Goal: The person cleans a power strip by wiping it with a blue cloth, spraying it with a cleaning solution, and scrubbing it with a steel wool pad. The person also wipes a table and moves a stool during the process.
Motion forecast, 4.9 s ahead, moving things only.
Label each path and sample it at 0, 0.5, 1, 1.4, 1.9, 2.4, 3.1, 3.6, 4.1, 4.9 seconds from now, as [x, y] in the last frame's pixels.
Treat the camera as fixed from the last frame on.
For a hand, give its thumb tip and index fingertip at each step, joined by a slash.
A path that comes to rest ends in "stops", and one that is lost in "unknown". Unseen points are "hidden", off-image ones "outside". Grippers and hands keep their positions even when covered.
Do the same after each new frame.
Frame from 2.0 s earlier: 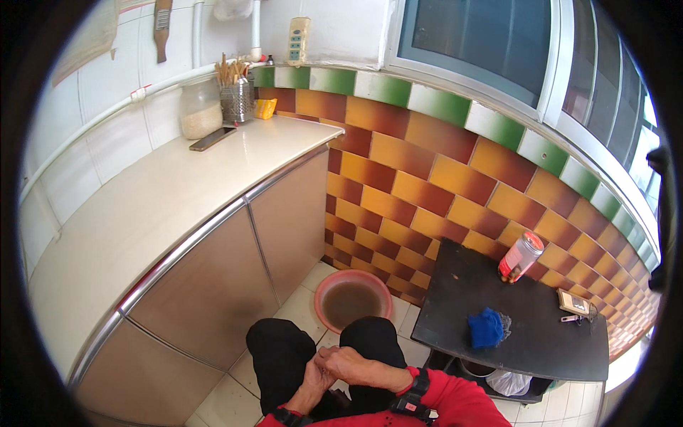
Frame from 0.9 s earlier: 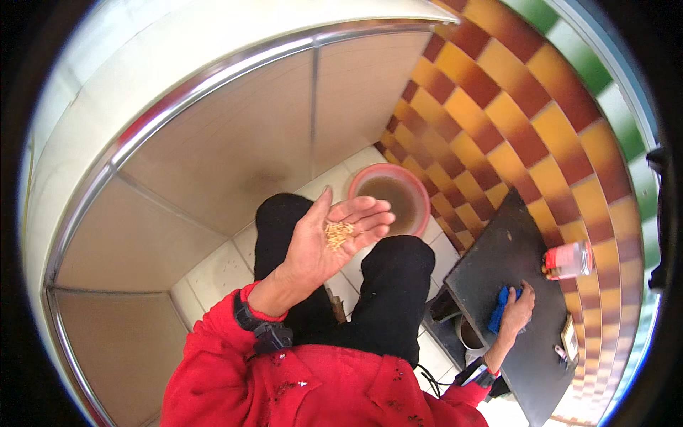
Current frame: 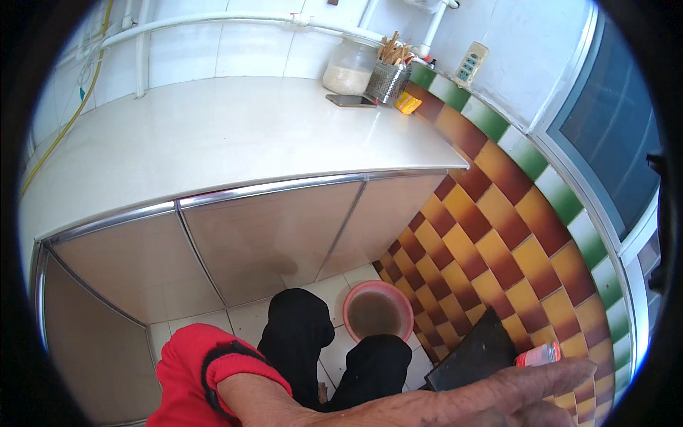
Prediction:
blue cloth: [479, 399] [481, 396] hidden hidden hidden [522, 395] [567, 211] [572, 191] [572, 190] [543, 50]
cream power strip: [471, 64] [471, 64] [471, 64] [471, 64] [471, 64] [471, 64] [471, 64] [471, 64] [482, 66] [525, 69]
right hand: [481, 393]/[493, 389] [464, 409]/[480, 400] [469, 374]/[482, 369] [449, 307]/[461, 297] [482, 346]/[495, 337] [525, 400]/[528, 397] [574, 224]/[579, 216] [577, 204]/[582, 197] [573, 204]/[580, 197] [547, 66]/[544, 50]

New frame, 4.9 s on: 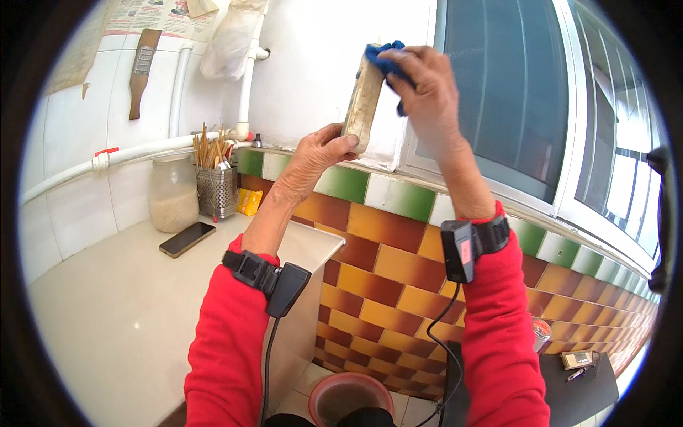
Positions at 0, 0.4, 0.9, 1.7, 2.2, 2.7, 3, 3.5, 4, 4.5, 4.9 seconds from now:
blue cloth: [386, 61] [382, 74] [382, 84] [362, 148] [364, 157] [404, 282] [458, 371] [511, 409] [522, 414] stops
cream power strip: [364, 99] [362, 106] [362, 107] [351, 107] [350, 109] [355, 113] [341, 107] [356, 128] [388, 177] [388, 177] hidden
left hand: [352, 138]/[356, 133] [353, 141]/[354, 139] [357, 145]/[357, 141] [353, 149]/[348, 142] [349, 149]/[341, 141] [346, 147]/[346, 143] [308, 144]/[312, 137] [350, 195]/[351, 185] outside outside outside
right hand: [394, 78]/[384, 58] [393, 87]/[385, 70] [386, 97]/[381, 79] [366, 163]/[357, 147] [367, 164]/[360, 147] [409, 280]/[401, 264] [463, 368]/[460, 354] [525, 399]/[530, 391] [532, 418]/[536, 414] stops

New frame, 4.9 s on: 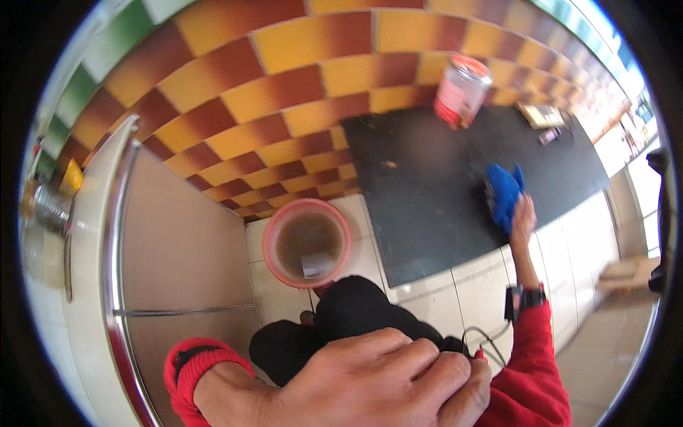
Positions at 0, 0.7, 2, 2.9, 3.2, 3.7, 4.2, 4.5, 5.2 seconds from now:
left hand: [462, 385]/[473, 369] [473, 235]/[485, 196] [483, 222]/[487, 192] [405, 222]/[384, 196] [403, 222]/[385, 196] [382, 224]/[365, 201] [331, 291]/[326, 277] [322, 296]/[321, 287] [322, 291]/[324, 283]
right hand: [519, 201]/[522, 195] [503, 190]/[508, 186] [514, 189]/[514, 185] [520, 179]/[521, 170] [518, 183]/[518, 176] [550, 211]/[543, 203] [497, 282]/[497, 271] [496, 296]/[494, 286] [501, 344]/[498, 337]

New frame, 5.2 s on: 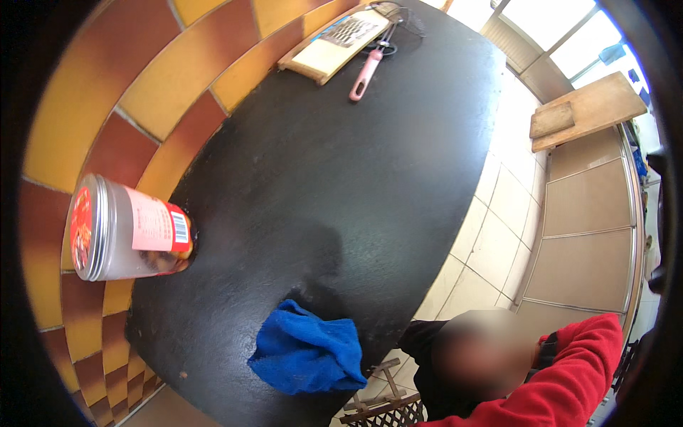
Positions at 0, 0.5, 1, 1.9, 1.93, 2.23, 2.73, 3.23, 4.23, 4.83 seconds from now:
white scrub brush: hidden hidden hidden hidden hidden hidden [423, 89] [458, 103] [544, 152] [560, 167]
left hand: outside/[261, 425] [299, 424]/[298, 417] [482, 151]/[483, 137] [461, 100]/[447, 75] [462, 101]/[447, 76] [465, 106]/[446, 82] [468, 111]/[444, 90] [473, 124]/[454, 95] [532, 165]/[517, 142] [581, 197]/[557, 182]
right hand: [455, 379]/[448, 371] [462, 396]/[458, 391] [455, 380]/[451, 376] [481, 264]/[478, 268] [486, 243]/[483, 248] [477, 135]/[475, 136] [431, 102]/[432, 92] [445, 101]/[441, 98] [559, 176]/[547, 162] [574, 188]/[563, 178]

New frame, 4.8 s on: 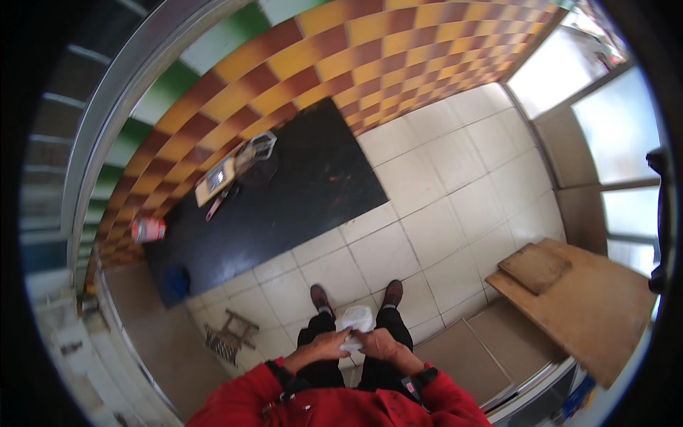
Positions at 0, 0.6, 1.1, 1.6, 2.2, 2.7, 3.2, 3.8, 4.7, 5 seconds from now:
blue cloth: [175, 281] [175, 281] [175, 281] [175, 281] [175, 281] [175, 281] [175, 281] [175, 281] [177, 280] [123, 275]
white scrub brush: [355, 323] [403, 301] [393, 260] [453, 272] [434, 282] [428, 326] [420, 346] [408, 366] [353, 368] [368, 366]
left hand: [347, 356]/[350, 328] [404, 326]/[403, 299] [398, 294]/[385, 278] [455, 302]/[444, 288] [456, 306]/[441, 290] [446, 335]/[428, 328] [436, 349]/[420, 346] [424, 372]/[411, 371] [372, 376]/[363, 373] [382, 374]/[374, 370]
right hand: [359, 346]/[354, 331] [422, 311]/[421, 293] [442, 291]/[440, 284] [469, 285]/[464, 281] [477, 277]/[472, 278] [493, 253]/[487, 254] [496, 242]/[492, 242] [378, 223]/[376, 225] [186, 277]/[180, 276] [124, 269]/[127, 265]

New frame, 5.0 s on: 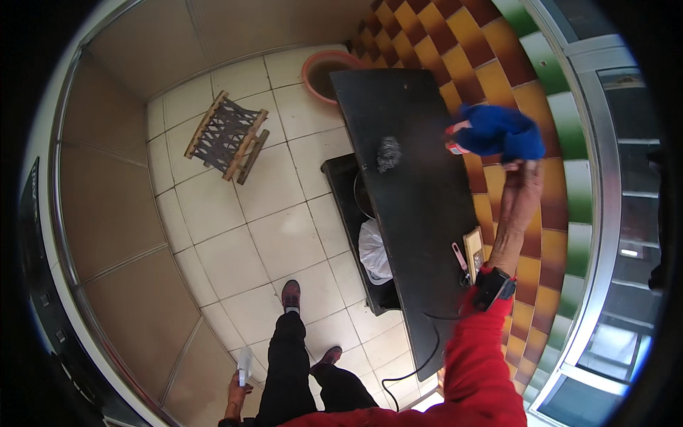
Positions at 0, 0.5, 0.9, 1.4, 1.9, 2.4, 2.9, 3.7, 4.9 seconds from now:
blue cloth: [499, 132] [431, 194] [422, 185] [422, 185] [422, 185] [422, 185] hidden hidden hidden
steel wool pad: [388, 154] [388, 154] [378, 143] [402, 143] [406, 93] [399, 93] [411, 99] [401, 81] [384, 22]
white scrub brush: [244, 364] [246, 348] [244, 340] [224, 329] [219, 237] [206, 187] [224, 151] [224, 139] [276, 18]
left hand: [250, 387]/[240, 368] [253, 377]/[242, 355] [249, 372]/[240, 350] [230, 356]/[220, 332] [209, 270]/[206, 246] [202, 216]/[197, 194] [218, 169]/[214, 153] [223, 155]/[215, 143] [273, 23]/[264, 16]
right hand: [509, 156]/[505, 155] [435, 191]/[441, 181] [368, 168]/[368, 146] [393, 173]/[392, 158] [404, 135]/[404, 120] [406, 123]/[405, 112] [415, 122]/[416, 122] [412, 109]/[409, 109] [371, 50]/[366, 42]

